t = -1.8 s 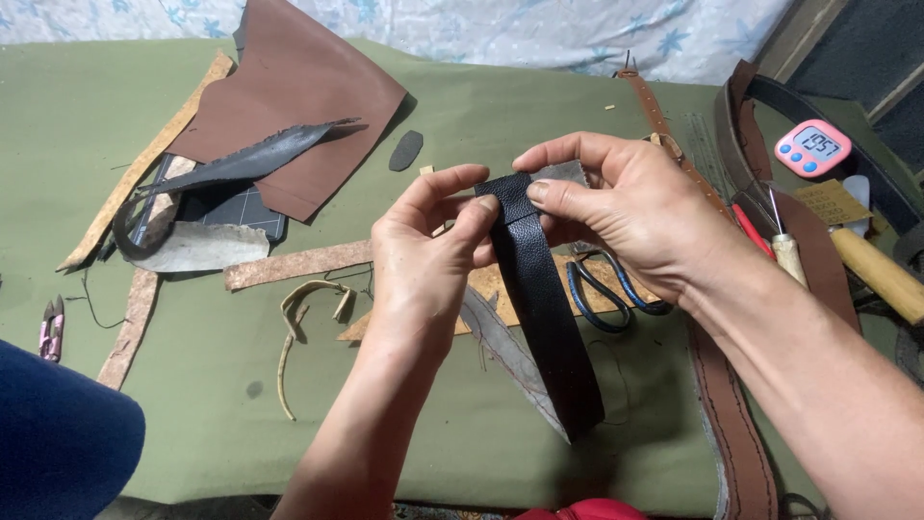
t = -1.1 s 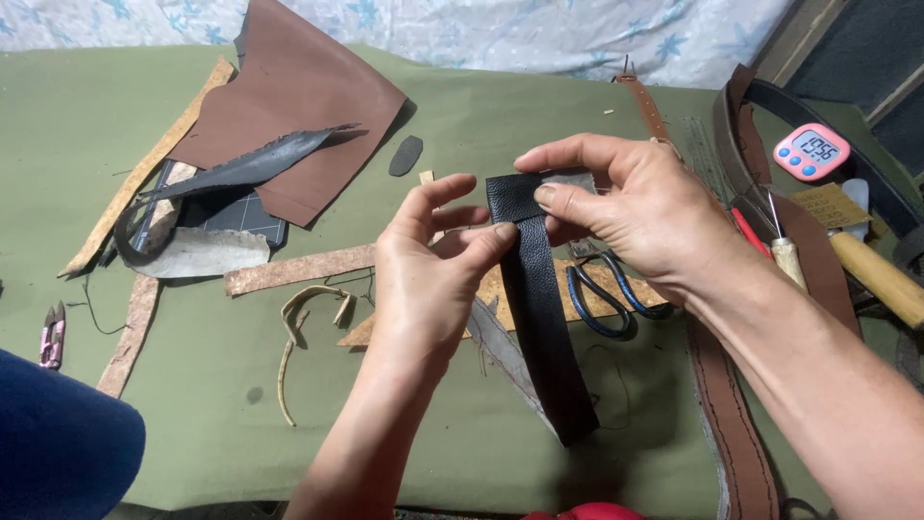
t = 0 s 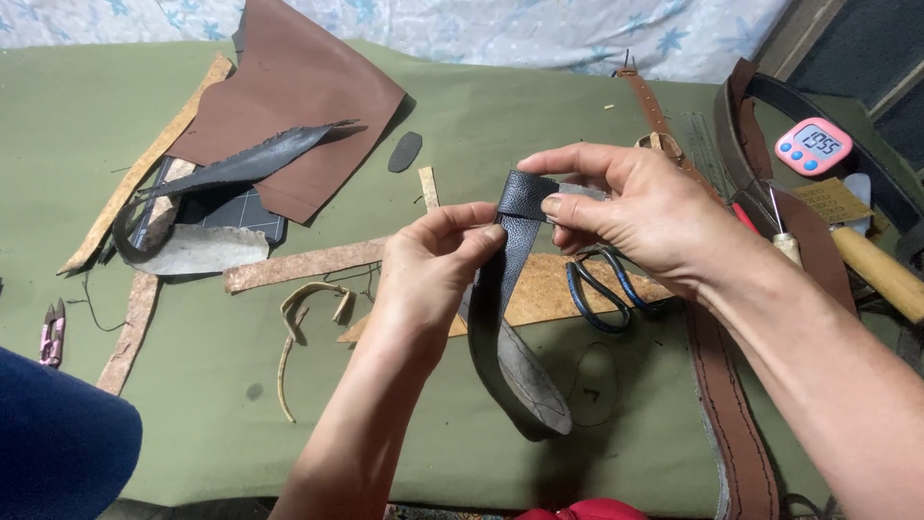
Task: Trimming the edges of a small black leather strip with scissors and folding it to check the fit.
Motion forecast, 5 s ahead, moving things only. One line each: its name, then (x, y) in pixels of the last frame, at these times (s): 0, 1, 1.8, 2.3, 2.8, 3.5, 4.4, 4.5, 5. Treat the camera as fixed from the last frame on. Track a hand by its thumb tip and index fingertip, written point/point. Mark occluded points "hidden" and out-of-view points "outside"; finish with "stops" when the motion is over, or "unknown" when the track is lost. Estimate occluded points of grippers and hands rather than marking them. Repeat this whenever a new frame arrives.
long black leather strap: (487, 344) (487, 348) (507, 342) (530, 338) (541, 339) (533, 343) (557, 343) stops
small black leather strip with grey back: (531, 196) (529, 201) (525, 205) (510, 194) (510, 198) (502, 194) (514, 206) (512, 209) (516, 215)
left hand: (501, 229)/(502, 215) (502, 232)/(508, 209) (502, 199)/(520, 217) (477, 188)/(494, 210) (487, 198)/(490, 212) (487, 196)/(495, 206) (497, 212)/(508, 215) (496, 215)/(501, 225) (501, 212)/(498, 237)
right hand: (545, 207)/(520, 170) (542, 203)/(512, 176) (536, 209)/(510, 156) (516, 194)/(533, 203) (514, 200)/(542, 213) (517, 189)/(516, 199) (530, 197)/(534, 205) (528, 203)/(533, 207) (531, 209)/(533, 206)

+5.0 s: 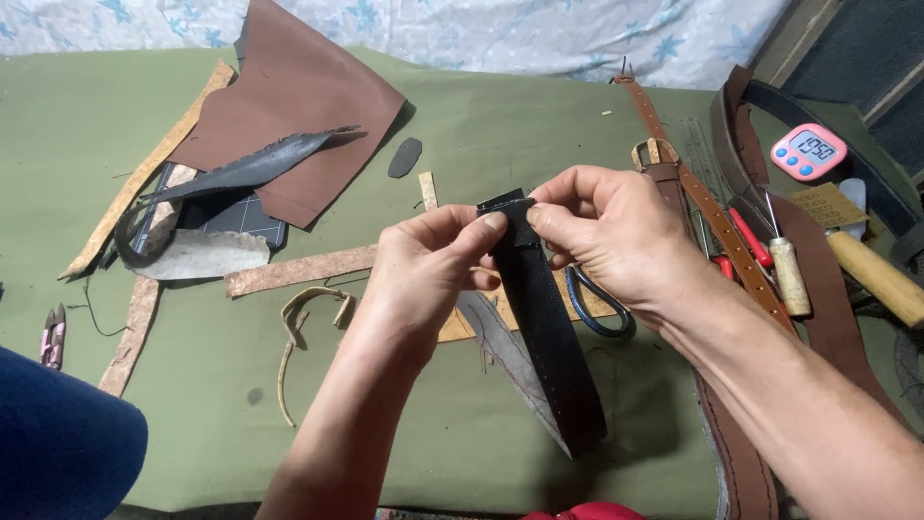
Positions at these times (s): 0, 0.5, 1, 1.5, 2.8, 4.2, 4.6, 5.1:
long black leather strap: (557, 350) (559, 342) (559, 348) (572, 354) (564, 353) (582, 354) (572, 346) (561, 342)
small black leather strip with grey back: (517, 220) (510, 211) (509, 219) (509, 226) (487, 218) (502, 219) (511, 218) (519, 215)
left hand: (502, 217)/(498, 241) (498, 210)/(506, 226) (495, 217)/(495, 239) (507, 222)/(489, 270) (484, 226)/(503, 239) (497, 234)/(505, 240) (486, 226)/(492, 229) (493, 228)/(502, 231)
right hand: (531, 214)/(534, 211) (521, 212)/(526, 217) (512, 240)/(534, 254) (511, 242)/(527, 277) (503, 227)/(502, 263) (514, 237)/(520, 227) (531, 222)/(536, 207) (535, 212)/(531, 215)

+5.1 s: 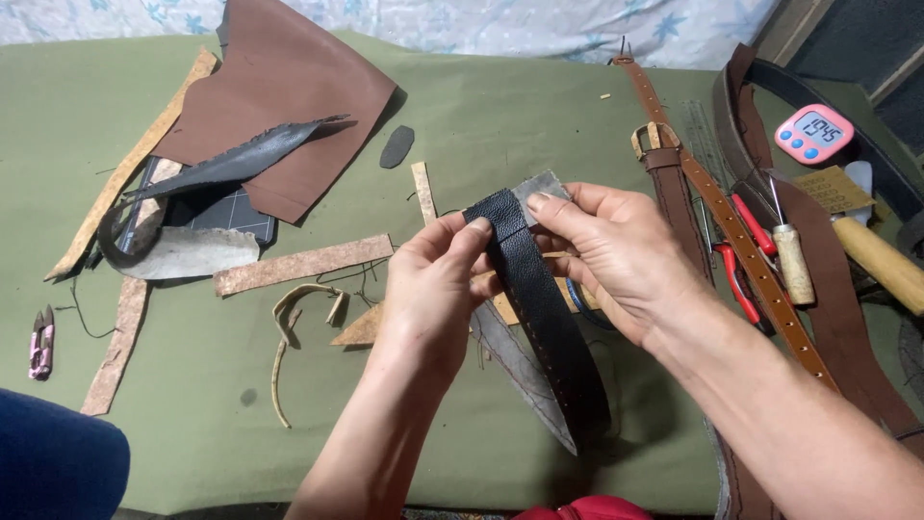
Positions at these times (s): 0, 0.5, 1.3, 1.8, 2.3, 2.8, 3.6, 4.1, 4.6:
long black leather strap: (559, 341) (559, 348) (556, 347) (559, 324) (449, 274) (425, 375) stops
small black leather strip with grey back: (514, 208) (512, 207) (516, 188) (521, 150) (611, 118) (552, 175) (529, 156) (515, 163) (509, 173)
left hand: (486, 223)/(496, 225) (486, 220)/(492, 215) (518, 254)/(503, 207) (524, 226)/(511, 182) (280, 134)/(244, 119) (511, 171)/(519, 176) (481, 155)/(489, 158) (477, 175)/(484, 191) (489, 176)/(489, 215)
right hand: (530, 205)/(527, 208) (518, 218)/(515, 219) (524, 193)/(526, 190) (528, 154)/(529, 146) (613, 126)/(623, 111) (559, 178)/(571, 167) (540, 163)/(548, 159) (521, 177)/(529, 181) (521, 185)/(525, 191)

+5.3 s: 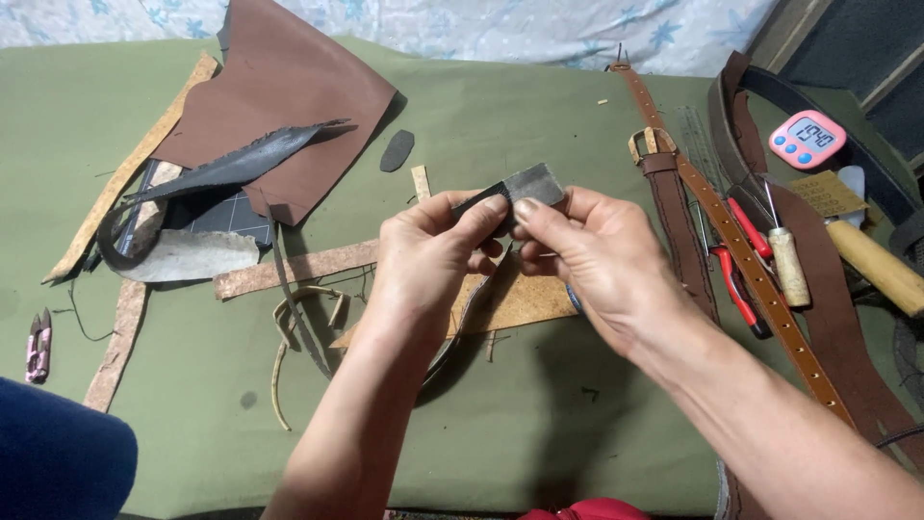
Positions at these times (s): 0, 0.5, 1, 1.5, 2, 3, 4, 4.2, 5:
small black leather strip with grey back: (510, 194) (472, 177) (459, 167) (451, 152) (442, 155) (465, 156) (462, 158) (460, 159) (460, 169)
large scissors with black and blue handles: (573, 296) (573, 296) (578, 236) (595, 159) (654, 133) (518, 260) (513, 260) (512, 264) (521, 263)
left hand: (503, 202)/(505, 207) (466, 183)/(469, 189) (452, 172)/(454, 179) (440, 162)/(444, 174) (434, 164)/(436, 173) (454, 162)/(461, 172) (450, 165)/(459, 176) (448, 164)/(458, 175) (447, 174)/(451, 191)
right hand: (519, 210)/(519, 214) (588, 285)/(622, 264) (593, 285)/(618, 271) (571, 171)/(600, 228) (619, 145)/(640, 207) (528, 265)/(556, 326) (530, 264)/(554, 325) (533, 267)/(557, 327) (535, 265)/(548, 322)

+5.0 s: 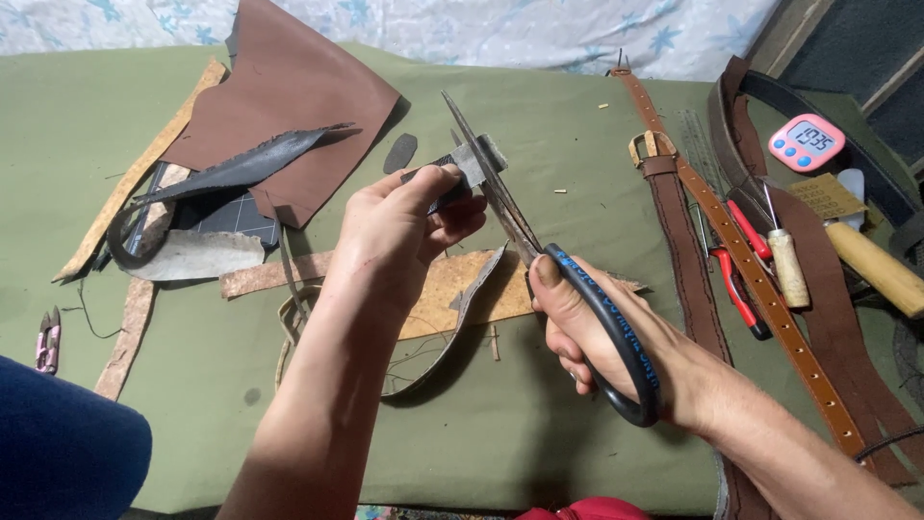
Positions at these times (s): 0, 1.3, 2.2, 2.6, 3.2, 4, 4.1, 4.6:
small black leather strip with grey back: (465, 169) (469, 170) (488, 182) (488, 190) (491, 200) (505, 166) (501, 169) (433, 124)
large scissors with black and blue handles: (523, 240) (587, 73) (600, 73) (601, 84) (603, 86) (625, 78) (622, 79) (583, 238)
left hand: (452, 174)/(455, 190) (490, 169)/(498, 177) (486, 185)/(512, 178) (477, 188)/(505, 187) (459, 204)/(502, 206) (503, 168)/(508, 194) (512, 184)/(505, 199) (422, 135)/(423, 142)
right hand: (537, 263)/(550, 320) (501, 169)/(525, 159) (505, 170)/(540, 145) (511, 179)/(543, 156) (514, 188)/(547, 162) (521, 163)/(564, 141) (518, 167)/(560, 149) (597, 273)/(572, 303)

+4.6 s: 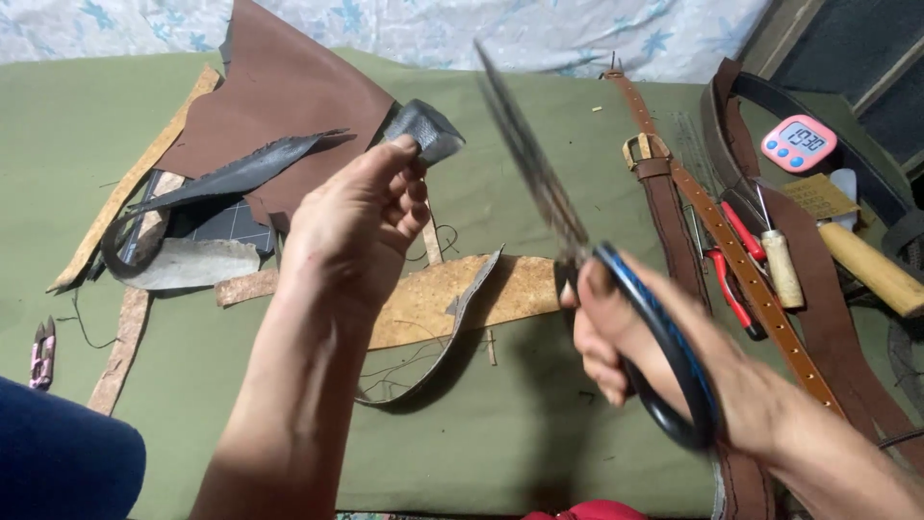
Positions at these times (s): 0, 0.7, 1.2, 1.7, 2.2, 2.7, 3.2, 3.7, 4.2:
small black leather strip with grey back: (424, 131) (469, 149) (475, 155) (463, 157) (483, 155) (476, 162) (485, 199) (513, 181) (494, 188)
large scissors with black and blue handles: (575, 243) (518, 248) (514, 250) (518, 256) (521, 239) (525, 229) (534, 270) (546, 268) (548, 273)
left hand: (413, 143)/(415, 149) (447, 159)/(448, 175) (453, 163)/(454, 179) (455, 164)/(453, 182) (472, 162)/(469, 180) (481, 173)/(481, 182) (486, 205)/(488, 213) (501, 187)/(491, 204) (497, 194)/(492, 204)
right hand: (589, 278)/(565, 307) (525, 266)/(550, 339) (525, 268)/(546, 342) (529, 268)/(536, 345) (527, 257)/(541, 331) (527, 242)/(541, 325) (538, 285)/(542, 358) (555, 281)/(561, 351) (545, 282)/(584, 359)

